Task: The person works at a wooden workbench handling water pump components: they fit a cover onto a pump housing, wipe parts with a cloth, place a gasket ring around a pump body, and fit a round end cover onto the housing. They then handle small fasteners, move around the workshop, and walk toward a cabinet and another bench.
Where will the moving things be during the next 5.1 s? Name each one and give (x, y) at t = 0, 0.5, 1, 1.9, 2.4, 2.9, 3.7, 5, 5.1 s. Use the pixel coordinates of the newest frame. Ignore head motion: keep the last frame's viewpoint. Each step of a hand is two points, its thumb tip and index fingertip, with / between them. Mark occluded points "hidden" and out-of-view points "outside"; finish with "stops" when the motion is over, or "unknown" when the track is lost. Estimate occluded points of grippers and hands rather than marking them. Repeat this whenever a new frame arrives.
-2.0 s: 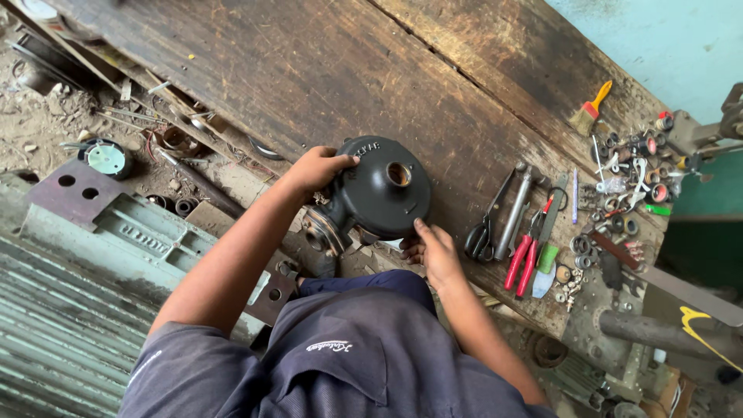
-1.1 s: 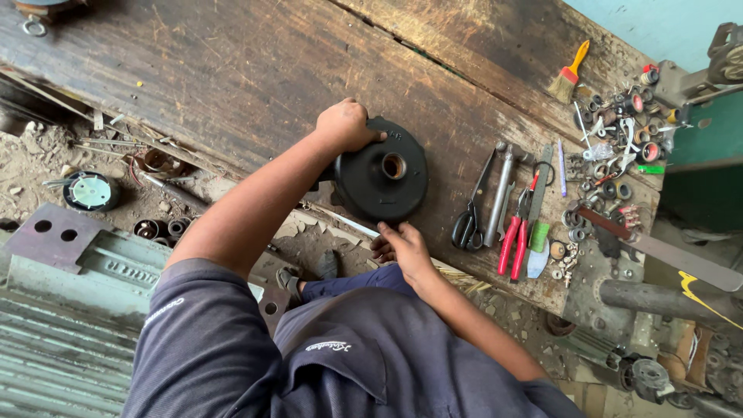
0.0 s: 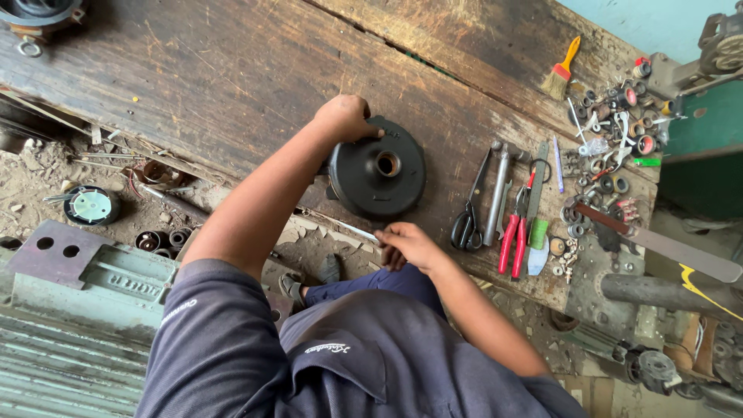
black pump housing: (376, 170) (374, 169) (369, 158) stops
small dark metal part: hidden (439, 209) hidden hidden (414, 186) (419, 208) hidden (411, 159) (410, 164)
left hand: (382, 135)/(365, 115) (279, 155)/(269, 145) (301, 142)/(299, 142) (302, 136)/(290, 130) stops
right hand: (381, 232)/(384, 243) (421, 210)/(429, 202) (373, 172)/(385, 139) (391, 161)/(392, 159) (402, 191)/(404, 192) (409, 214)/(410, 212) (389, 172)/(385, 158) (394, 162)/(403, 162) (389, 148)/(399, 149)

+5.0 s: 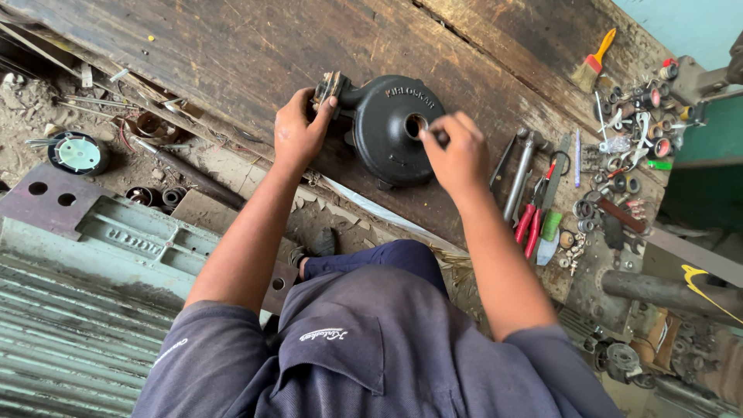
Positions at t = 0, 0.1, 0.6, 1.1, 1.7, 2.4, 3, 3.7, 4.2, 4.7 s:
small dark metal part: (440, 137) (439, 142) (433, 165) (427, 187) (443, 189) hidden hidden (459, 285) (478, 319) (491, 310)
left hand: (334, 100)/(315, 91) (334, 100)/(316, 91) (336, 100)/(317, 92) (337, 99)/(317, 91) (334, 99)/(316, 91) (327, 103)/(312, 94) (323, 100)/(307, 91) (371, 173)/(366, 180) (365, 177)/(368, 183) (419, 280)/(417, 284)
right hand: (422, 138)/(431, 139) (417, 123)/(427, 125) (422, 119)/(428, 120) (413, 197)/(415, 189) (425, 189)/(432, 184) (429, 194)/(433, 179) (393, 205)/(394, 182) (452, 286)/(454, 274) (472, 319)/(474, 311) (481, 309)/(479, 297)

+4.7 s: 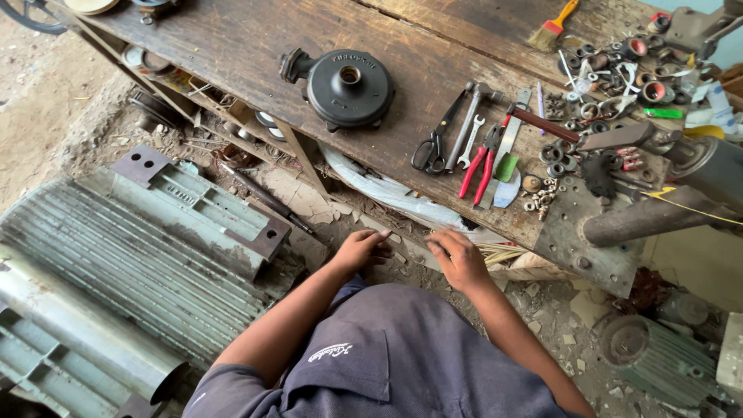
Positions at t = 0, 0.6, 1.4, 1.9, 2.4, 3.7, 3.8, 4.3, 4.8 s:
small dark metal part: (442, 247) (455, 238) (471, 226) (481, 220) (487, 217) (487, 218) (486, 218) (483, 219) (489, 233)
left hand: (383, 228)/(389, 239) (409, 223)/(426, 159) (395, 225)/(389, 176) (406, 216)/(387, 175) (402, 222)/(391, 172) (406, 242)/(392, 175) (406, 241)/(391, 174) (380, 174)/(383, 161) (384, 189)/(386, 172)
right hand: (430, 245)/(430, 234) (443, 201)/(450, 170) (457, 221)/(463, 219) (466, 215)/(473, 218) (473, 215)/(476, 218) (473, 215)/(474, 219) (472, 215)/(473, 219) (468, 216)/(474, 222) (476, 228)/(478, 231)

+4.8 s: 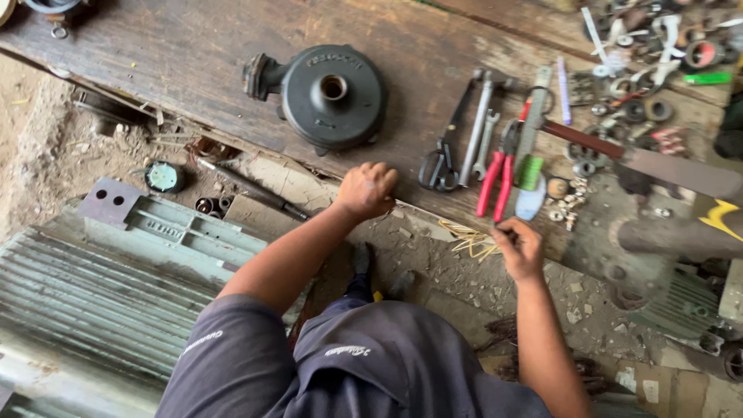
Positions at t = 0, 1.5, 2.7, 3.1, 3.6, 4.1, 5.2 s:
small dark metal part: (510, 237) (498, 223) hidden hidden hidden hidden (509, 240)
left hand: (390, 200)/(390, 182) (388, 201)/(388, 183) (382, 190)/(375, 175) (381, 188)/(373, 174) (384, 189)/(375, 175) (385, 188)/(377, 174) (437, 224)/(421, 206)
right hand: (496, 232)/(497, 234) (479, 207)/(491, 216) (460, 198)/(484, 204) (463, 195)/(480, 206) (480, 199)/(485, 206) (454, 191)/(486, 199) (494, 241)/(511, 238)

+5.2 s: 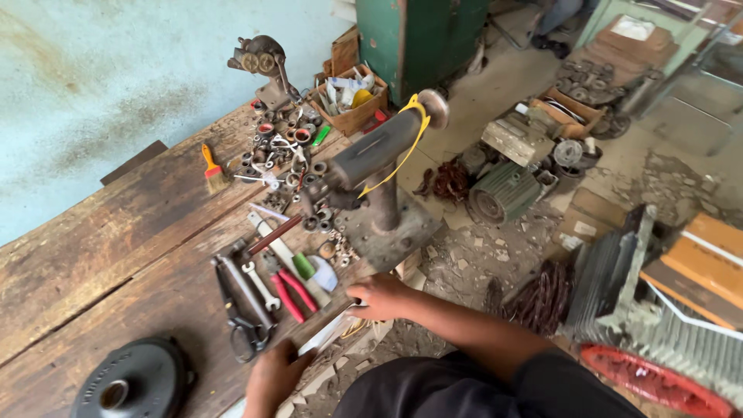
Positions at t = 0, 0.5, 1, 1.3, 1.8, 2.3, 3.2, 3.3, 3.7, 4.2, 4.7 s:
small dark metal part: (358, 302) (453, 237) (476, 195) (474, 169) (487, 122) (480, 101) (399, 68) (396, 70) (385, 69) stops
left hand: (314, 354)/(295, 360) (455, 269)/(447, 267) (473, 227)/(465, 228) (465, 221)/(458, 222) (474, 171)/(467, 176) (468, 150)/(458, 155) (399, 89)/(394, 96) (395, 91)/(391, 99) (383, 94)/(378, 101) stops
right hand: (351, 315)/(358, 299) (446, 247)/(451, 238) (470, 200)/(474, 195) (468, 174)/(473, 173) (485, 123)/(484, 124) (478, 101)/(477, 103) (401, 49)/(402, 52) (397, 49)/(398, 52) (387, 52)/(387, 55) stops

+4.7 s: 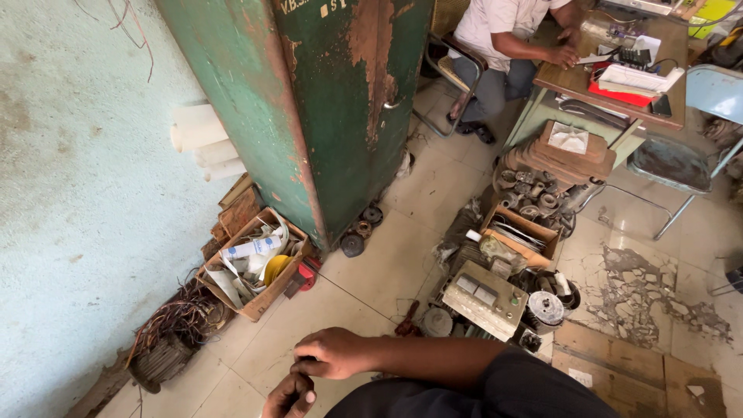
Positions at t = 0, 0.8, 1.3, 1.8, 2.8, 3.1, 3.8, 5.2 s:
small dark metal part: (302, 365) (291, 368) (263, 408) (231, 410) (22, 332) (5, 299) (226, 212) (311, 163)
left hand: (312, 395)/(302, 401) (300, 398)/(285, 408) outside outside (52, 335)/(41, 357) (9, 323)/(0, 336) (232, 243)/(218, 244) (309, 184)/(312, 183)
right hand: (301, 372)/(304, 365) (285, 383)/(288, 375) (261, 406)/(257, 399) (229, 404)/(230, 404) (37, 340)/(36, 341) (18, 306)/(10, 303) (218, 205)/(221, 201) (313, 155)/(312, 143)

